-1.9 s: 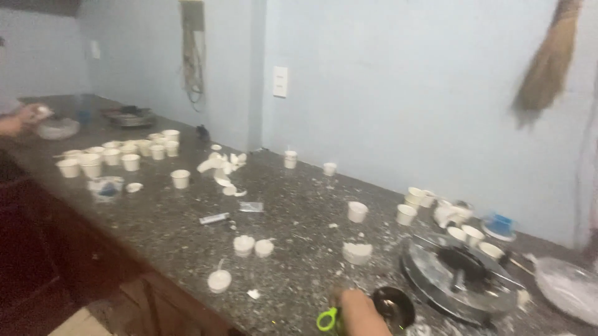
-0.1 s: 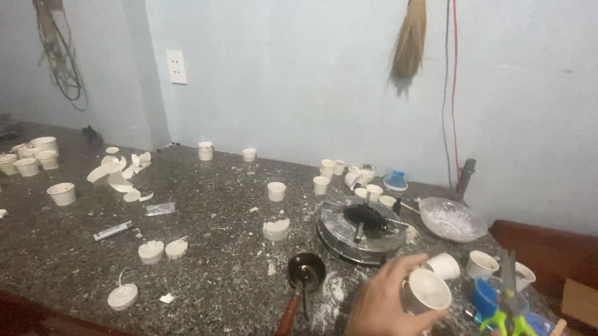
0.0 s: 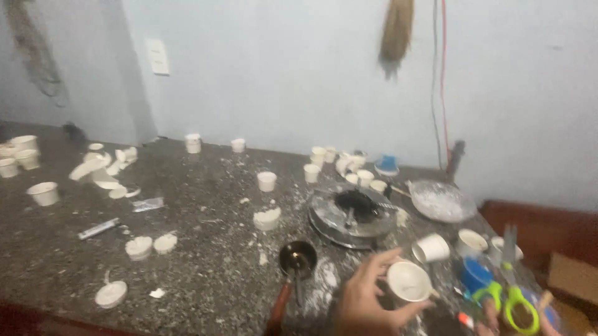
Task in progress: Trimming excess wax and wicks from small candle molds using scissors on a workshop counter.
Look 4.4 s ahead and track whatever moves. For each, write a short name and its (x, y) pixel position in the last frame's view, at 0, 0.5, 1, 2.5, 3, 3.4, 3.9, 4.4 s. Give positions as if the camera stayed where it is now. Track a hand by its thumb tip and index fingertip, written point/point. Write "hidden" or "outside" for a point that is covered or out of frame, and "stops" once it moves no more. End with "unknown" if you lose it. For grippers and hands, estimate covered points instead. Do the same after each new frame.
green-handled scissors: (509, 287) outside outside outside outside outside outside outside
white paper cup mold: (407, 284) (369, 303) (355, 292) (335, 286) (341, 286) (347, 289) (346, 288) (358, 291)
small white wax candle: (408, 285) (369, 304) (355, 292) (335, 284) (341, 282) (347, 284) (347, 283) (358, 289)
left hand: (423, 308)/(400, 255) (374, 319)/(359, 276) (360, 306)/(349, 271) (362, 298)/(335, 261) (352, 291)/(335, 259) (344, 285)/(342, 260) (344, 286)/(345, 262) (358, 296)/(356, 267)
right hand: (548, 297)/(508, 291) outside/(449, 332) outside outside outside outside outside outside

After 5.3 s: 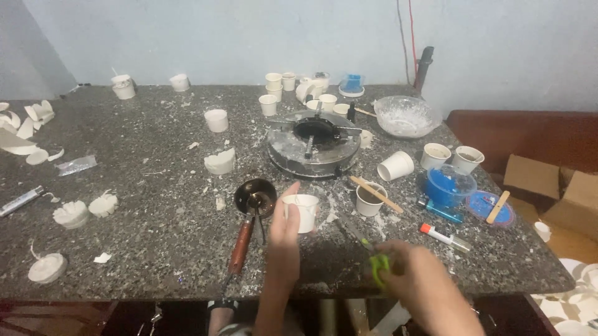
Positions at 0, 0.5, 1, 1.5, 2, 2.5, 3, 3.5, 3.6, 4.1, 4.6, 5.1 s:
green-handled scissors: (371, 251) (363, 237) (378, 249) stops
white paper cup mold: (302, 213) (306, 213) (312, 214) (321, 213) (312, 218) (315, 217) (298, 227) (316, 230) (314, 231) (310, 232) (333, 220) (326, 221)
small white wax candle: (302, 209) (307, 210) (315, 211) (323, 211) (312, 216) (315, 215) (299, 224) (316, 223) (314, 224) (308, 225) (332, 211) (324, 213)
left hand: (296, 207)/(300, 186) (309, 210)/(301, 185) (319, 217)/(311, 187) (329, 227)/(322, 189) (296, 208)/(308, 190) (319, 218)/(316, 192) (282, 208)/(301, 191) (308, 214)/(318, 211) (308, 216)/(315, 212) (285, 209)/(307, 212) (326, 217)/(330, 206) (327, 220)/(334, 209)
right hand: (374, 275)/(368, 256) (400, 246)/(390, 247) (398, 241)/(394, 238) (339, 209)/(338, 236) (332, 234)/(335, 254) (333, 222)/(341, 239) (310, 234)/(315, 261) (326, 220)/(331, 238) (326, 225)/(329, 239) (326, 228)/(332, 253) (342, 208)/(337, 225) (340, 213)/(341, 238)

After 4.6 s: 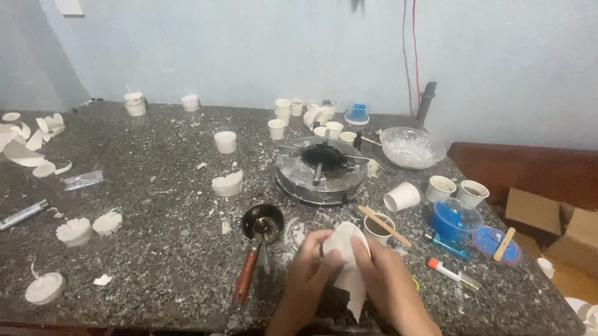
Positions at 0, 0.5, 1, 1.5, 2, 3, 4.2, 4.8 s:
white paper cup mold: (347, 255) (339, 255) (328, 259) (345, 263) (339, 284) (339, 276) (381, 206) (381, 206)
small white wax candle: (344, 245) (336, 246) (325, 247) (337, 252) (333, 262) (318, 240) (332, 242) (336, 245)
left hand: (341, 252)/(342, 239) (341, 255)/(346, 243) (314, 244)/(334, 253) (321, 242)/(335, 237) (325, 252)/(338, 243) (306, 237)/(314, 219) (344, 260)/(325, 225) (343, 259)/(333, 230)
right hand: (354, 242)/(347, 258) (351, 246)/(351, 272) (340, 251)/(346, 282) (349, 255)/(368, 291) (345, 259)/(354, 284) (351, 257)/(368, 291) (350, 255)/(345, 244) (347, 245)/(343, 236)

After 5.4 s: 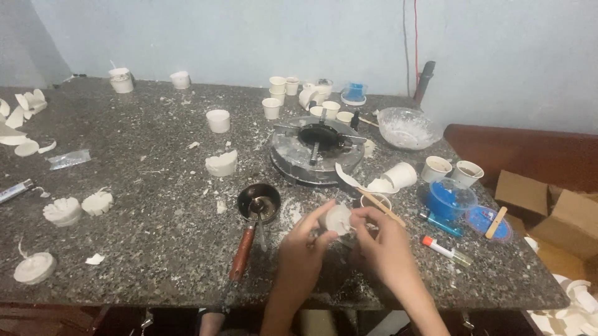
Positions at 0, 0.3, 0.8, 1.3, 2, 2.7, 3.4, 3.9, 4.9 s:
green-handled scissors: (374, 263) (374, 263) (381, 258) (381, 258) (383, 256) (355, 253) (371, 231) (384, 219) (430, 234)
small white wax candle: (339, 219) (329, 213) (307, 207) (310, 213) (315, 208) (305, 211) (305, 208) (306, 207) (307, 202)
left hand: (329, 230)/(330, 203) (323, 228)/(322, 200) (297, 216)/(299, 199) (294, 218)/(308, 214) (303, 210)/(309, 195) (303, 215)/(307, 201) (309, 214)/(309, 200) (308, 217)/(308, 200) (315, 218)/(307, 195)
right hand: (351, 219)/(343, 217) (368, 233)/(365, 209) (395, 275)/(393, 254) (390, 274)/(398, 268) (379, 275)/(371, 271) (348, 278)/(358, 281) (359, 248)/(370, 250) (368, 234)/(382, 231) (415, 243)/(433, 240)

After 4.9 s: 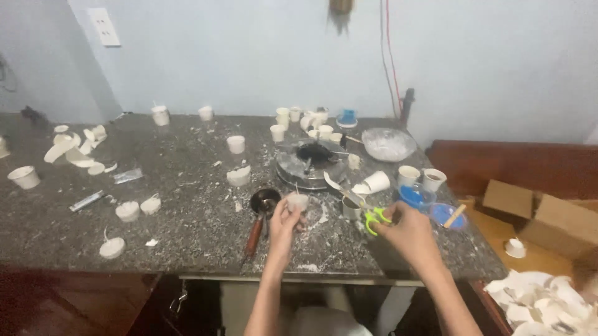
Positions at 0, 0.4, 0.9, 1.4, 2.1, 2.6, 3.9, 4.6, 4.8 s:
green-handled scissors: (368, 212) (365, 214) (369, 177) (361, 168) (381, 47) (405, 77) (379, 185) (381, 164) (379, 162)
white paper cup mold: (358, 189) (358, 189) (358, 189) (358, 189) (358, 189) (358, 189) (358, 189) (366, 168) (365, 175)
small white wax candle: (297, 202) (297, 208) (276, 169) (299, 179) (311, 55) (282, 42) (313, 182) (318, 203) (318, 202)
left hand: (302, 211)/(298, 197) (298, 215)/(296, 201) (278, 174)/(271, 169) (297, 183)/(302, 177) (306, 60)/(316, 52) (274, 61)/(267, 32) (305, 178)/(319, 180) (309, 200)/(323, 195) (308, 199)/(324, 195)
right hand: (373, 226)/(387, 224) (368, 226)/(383, 224) (379, 192)/(388, 187) (364, 176)/(372, 172) (390, 56)/(382, 63) (410, 70)/(397, 69) (377, 193)/(375, 192) (377, 173)/(380, 172) (386, 175)/(382, 167)

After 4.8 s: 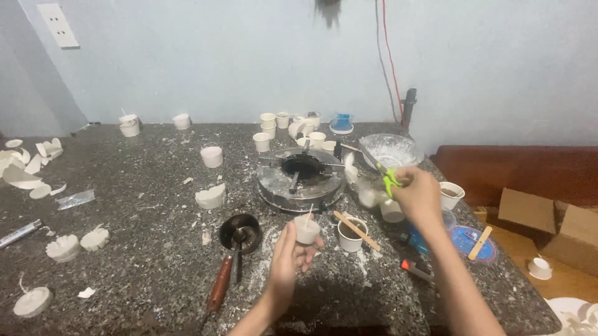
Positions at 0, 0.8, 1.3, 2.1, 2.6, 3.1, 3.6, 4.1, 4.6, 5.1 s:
green-handled scissors: (385, 175) (332, 247) (328, 261) (335, 260) (331, 260) (332, 262) (338, 258) (333, 260) (343, 261) (335, 264)
small white wax candle: (306, 230) (287, 234) (287, 233) (290, 235) (289, 236) (285, 235) (285, 233) (290, 237) stops
left hand: (292, 227)/(313, 219) (271, 232)/(294, 220) (277, 233)/(293, 224) (278, 232)/(297, 227) (275, 232)/(293, 228) (273, 233)/(293, 231) (274, 231)/(293, 230) (282, 235)/(298, 225) (276, 233)/(297, 229) (282, 236)/(298, 229)
right hand: (394, 191)/(389, 181) (336, 262)/(337, 263) (337, 278)/(353, 280) (348, 278)/(362, 285) (345, 276)/(361, 283) (342, 280)/(355, 282) (355, 278)/(373, 284) (348, 278)/(360, 289) (362, 281)/(376, 293) (348, 285)/(364, 297)

